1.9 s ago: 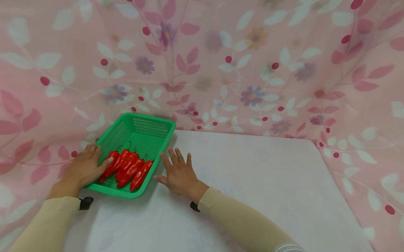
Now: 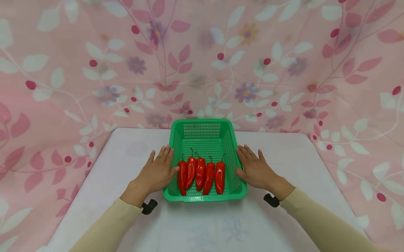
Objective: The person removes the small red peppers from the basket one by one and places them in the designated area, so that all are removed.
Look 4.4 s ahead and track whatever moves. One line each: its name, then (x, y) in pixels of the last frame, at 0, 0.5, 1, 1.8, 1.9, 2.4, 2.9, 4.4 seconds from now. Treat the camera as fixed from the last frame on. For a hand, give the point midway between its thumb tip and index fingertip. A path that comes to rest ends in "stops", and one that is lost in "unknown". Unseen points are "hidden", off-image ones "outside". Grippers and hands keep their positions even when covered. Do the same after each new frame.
small red pepper: (182, 177) (182, 177) (182, 177) (182, 177) (182, 177) (187, 175) (190, 178) (197, 150)
right hand: (236, 159) (225, 152) (195, 151) (181, 160) (179, 161) (177, 166) (178, 173) (192, 145)

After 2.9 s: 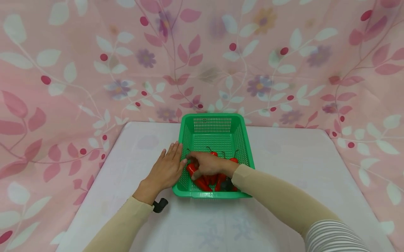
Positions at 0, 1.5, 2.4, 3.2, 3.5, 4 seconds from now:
small red pepper: (198, 177) (205, 148) (233, 134) (260, 136) (260, 140) (257, 146)
right hand: (187, 169) (201, 141) (232, 124) (260, 127) (260, 132) (259, 138)

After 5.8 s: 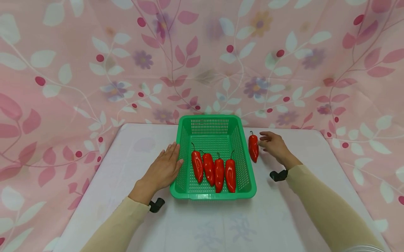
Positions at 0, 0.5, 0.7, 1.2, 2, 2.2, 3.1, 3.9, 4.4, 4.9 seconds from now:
small red pepper: (198, 166) (198, 166) (198, 166) (198, 166) (198, 166) (195, 168) (194, 176) (192, 169) (198, 155) (203, 147)
right hand: (258, 138) (252, 129) (244, 126) (207, 135) (192, 148) (190, 152) (188, 163) (187, 161) (194, 147) (202, 138)

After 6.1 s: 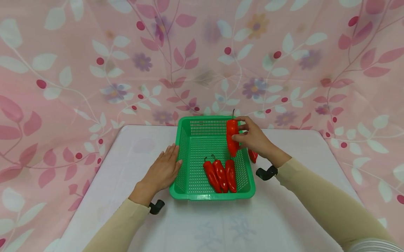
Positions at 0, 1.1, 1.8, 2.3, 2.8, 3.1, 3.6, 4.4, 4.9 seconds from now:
small red pepper: (232, 137) (264, 140) (265, 145) stops
right hand: (232, 127) (264, 133) (265, 138) (264, 139) (263, 141) (263, 141) (263, 141) (263, 138) (253, 132)

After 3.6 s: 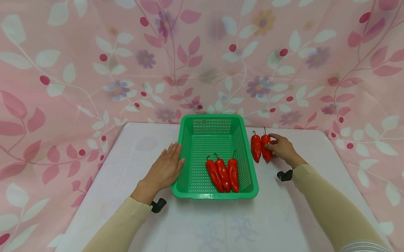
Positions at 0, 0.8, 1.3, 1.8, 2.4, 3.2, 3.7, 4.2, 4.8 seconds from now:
small red pepper: (214, 176) (214, 176) (214, 176) (214, 176) (214, 176) (210, 179) (209, 179) (204, 185) (207, 174)
right hand: (266, 141) (267, 138) (257, 132) (225, 137) (204, 155) (199, 163) (200, 169) (197, 181) (198, 171)

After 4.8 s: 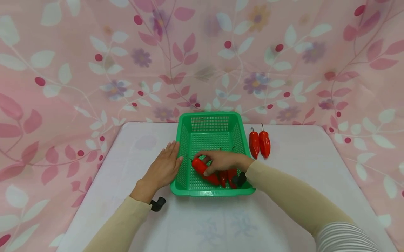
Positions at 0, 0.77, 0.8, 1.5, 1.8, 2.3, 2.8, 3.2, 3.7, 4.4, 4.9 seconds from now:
small red pepper: (205, 172) (207, 156) (207, 156) (216, 145) (224, 140) (239, 134) (264, 131) (276, 138) (278, 142) stops
right hand: (196, 169) (203, 148) (204, 147) (214, 136) (223, 131) (241, 124) (265, 121) (277, 128) (279, 133) stops

